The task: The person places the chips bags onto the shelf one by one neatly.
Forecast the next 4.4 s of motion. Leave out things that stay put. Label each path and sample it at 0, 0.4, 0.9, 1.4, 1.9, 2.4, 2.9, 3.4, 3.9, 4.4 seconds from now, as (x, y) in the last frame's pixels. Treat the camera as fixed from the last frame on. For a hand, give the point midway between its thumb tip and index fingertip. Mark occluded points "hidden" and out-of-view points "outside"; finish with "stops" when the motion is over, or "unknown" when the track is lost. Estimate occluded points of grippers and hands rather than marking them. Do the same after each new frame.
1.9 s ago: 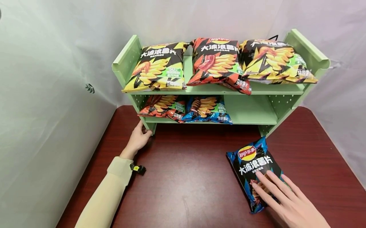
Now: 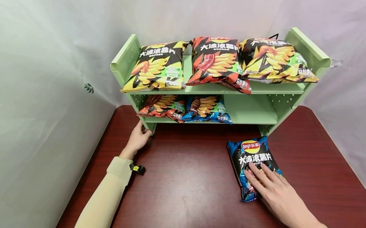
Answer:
blue and black Lay's chips bag: (254, 168) (254, 168) (254, 165) (254, 166) (265, 163) (271, 155) (267, 136) (264, 117) (259, 109) (254, 107)
right hand: (251, 184) (250, 182) (254, 178) (255, 180) (268, 177) (279, 172) (274, 152) (262, 127) (256, 110) (249, 102)

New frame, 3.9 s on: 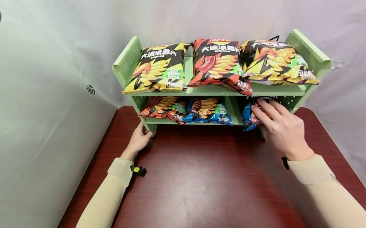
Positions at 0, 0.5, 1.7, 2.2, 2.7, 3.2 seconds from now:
right hand: (257, 111) (250, 104) (246, 113) (247, 113) (256, 117) (260, 123)

